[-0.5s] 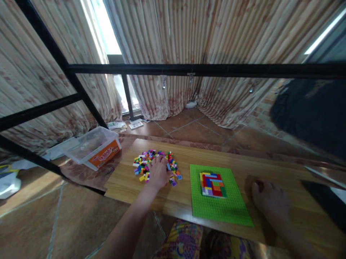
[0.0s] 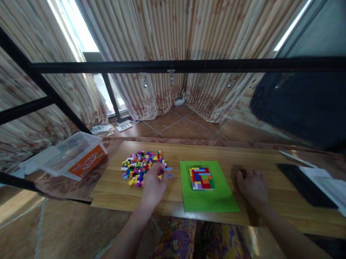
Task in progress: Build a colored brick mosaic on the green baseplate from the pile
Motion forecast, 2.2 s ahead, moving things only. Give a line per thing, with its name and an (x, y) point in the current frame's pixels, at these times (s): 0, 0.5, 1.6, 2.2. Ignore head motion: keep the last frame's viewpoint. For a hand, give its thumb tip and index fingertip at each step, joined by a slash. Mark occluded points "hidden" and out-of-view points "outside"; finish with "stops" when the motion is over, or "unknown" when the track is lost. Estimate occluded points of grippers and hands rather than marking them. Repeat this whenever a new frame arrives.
light blue brick: (162, 171) (189, 171) (193, 174) (193, 175)
left hand: (167, 171)/(166, 171) (188, 174)/(189, 175) (194, 179)/(194, 176) (191, 173)/(193, 172)

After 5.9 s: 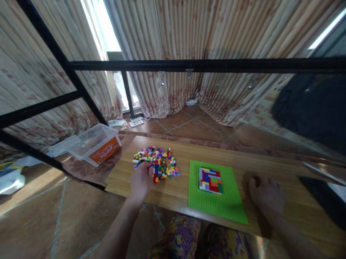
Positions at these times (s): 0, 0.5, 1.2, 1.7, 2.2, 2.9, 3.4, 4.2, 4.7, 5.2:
small dark brick: (151, 167) (196, 178) (201, 180) (203, 181) (201, 181) (165, 183) hidden hidden hidden hidden
left hand: (153, 168)/(153, 168) (194, 179)/(197, 179) (202, 180)/(202, 184) (204, 181)/(202, 182) (200, 177)/(200, 184) (169, 183)/(172, 184) (169, 178)/(171, 178) (191, 188)/(194, 186) (200, 188)/(204, 187) (200, 187)/(204, 186)

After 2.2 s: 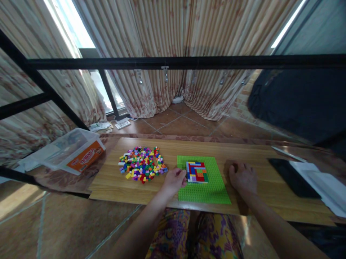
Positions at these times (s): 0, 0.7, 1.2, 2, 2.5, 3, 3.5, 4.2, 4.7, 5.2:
green baseplate with brick mosaic: (201, 178) (201, 178) (201, 178) (201, 178) (201, 178) (201, 178) (201, 178) (200, 177) (201, 179) (190, 175)
light blue brick: (188, 167) (188, 167) (188, 167) (188, 167) (188, 167) (188, 167) (188, 167) (187, 167) (189, 164) (191, 160)
small dark brick: (187, 175) (153, 182) hidden hidden hidden hidden hidden hidden hidden hidden
left hand: (186, 172)/(186, 178) (157, 182)/(160, 182) (156, 177)/(159, 176) (177, 183)/(181, 181) (186, 182)/(190, 180) (187, 181)/(190, 180) (188, 183)/(192, 184) (199, 183)/(188, 166) (209, 183)/(197, 158) (187, 184)/(193, 167)

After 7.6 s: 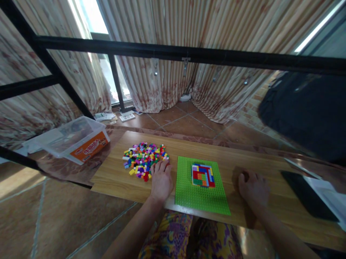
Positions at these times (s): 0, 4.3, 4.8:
left hand: (168, 172)/(173, 168) (153, 160)/(156, 159) (156, 153)/(158, 152)

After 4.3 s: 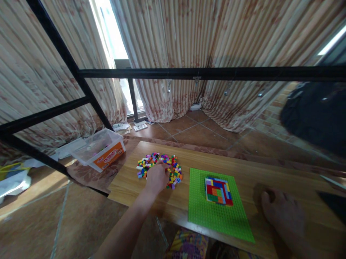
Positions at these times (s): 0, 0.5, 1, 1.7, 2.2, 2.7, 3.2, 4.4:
small purple brick: hidden hidden (166, 156) (159, 168) hidden hidden hidden hidden
left hand: (166, 170)/(169, 169) (168, 163)/(170, 162) (169, 157)/(170, 157) (160, 165)/(158, 159) (162, 165)/(164, 164) (164, 172)/(164, 166) (165, 172)/(166, 166) (166, 173)/(165, 162)

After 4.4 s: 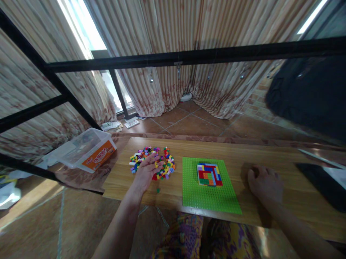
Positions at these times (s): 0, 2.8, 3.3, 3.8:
left hand: (158, 165)/(157, 155) (150, 151)/(151, 152) (147, 151)/(150, 150) (155, 155)/(153, 157)

